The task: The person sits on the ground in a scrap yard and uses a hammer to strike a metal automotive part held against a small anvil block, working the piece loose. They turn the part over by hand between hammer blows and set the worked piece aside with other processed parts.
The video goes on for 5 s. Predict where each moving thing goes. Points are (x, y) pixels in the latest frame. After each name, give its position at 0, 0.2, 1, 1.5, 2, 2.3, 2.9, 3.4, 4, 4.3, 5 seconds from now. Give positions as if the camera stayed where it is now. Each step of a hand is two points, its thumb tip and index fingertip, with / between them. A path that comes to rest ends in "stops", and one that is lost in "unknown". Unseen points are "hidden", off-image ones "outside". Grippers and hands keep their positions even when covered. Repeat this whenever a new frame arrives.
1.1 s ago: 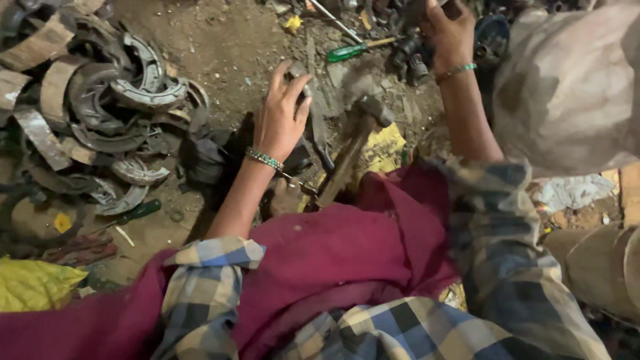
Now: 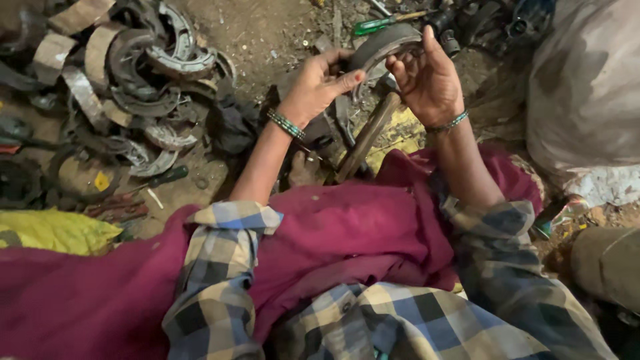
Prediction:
curved metal brake shoe: (383, 45) (351, 41) (313, 85) (306, 87) (301, 100) (299, 99) (302, 101) (302, 99) (298, 97) (293, 96) (319, 65)
wooden-handled hammer: (374, 127) (374, 127) (373, 124) (375, 121) (397, 112) (374, 78) (425, 66) (432, 60) (437, 61) (365, 96) (418, 87)
left hand: (359, 75)/(360, 60) (339, 57)/(337, 52) (302, 116)/(300, 94) (297, 116)/(296, 84) (301, 132)/(297, 100) (304, 131)/(294, 108) (308, 134)/(303, 108) (309, 134)/(301, 110) (305, 132)/(295, 112) (302, 126)/(288, 109) (313, 65)/(317, 58)
right hand: (432, 29)/(404, 37) (404, 49)/(381, 49) (370, 84)/(375, 78) (360, 104)/(366, 112) (381, 84)/(385, 82) (355, 99)/(380, 66) (371, 90)/(396, 77) (380, 71)/(407, 69) (392, 65)/(422, 61) (351, 112)/(365, 83) (397, 83)/(412, 70)

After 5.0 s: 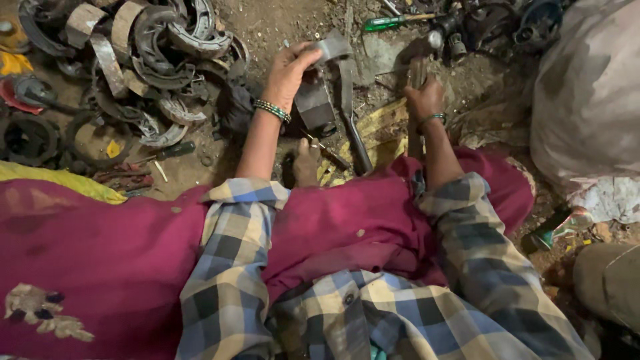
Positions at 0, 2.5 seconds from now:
curved metal brake shoe: (326, 49) (419, 21)
wooden-handled hammer: (421, 80) (430, 91)
small metal anvil block: (315, 106) (313, 84)
left hand: (320, 48)/(325, 43) (289, 36)/(274, 14)
right hand: (401, 78)/(416, 67) (306, 110)/(337, 62)

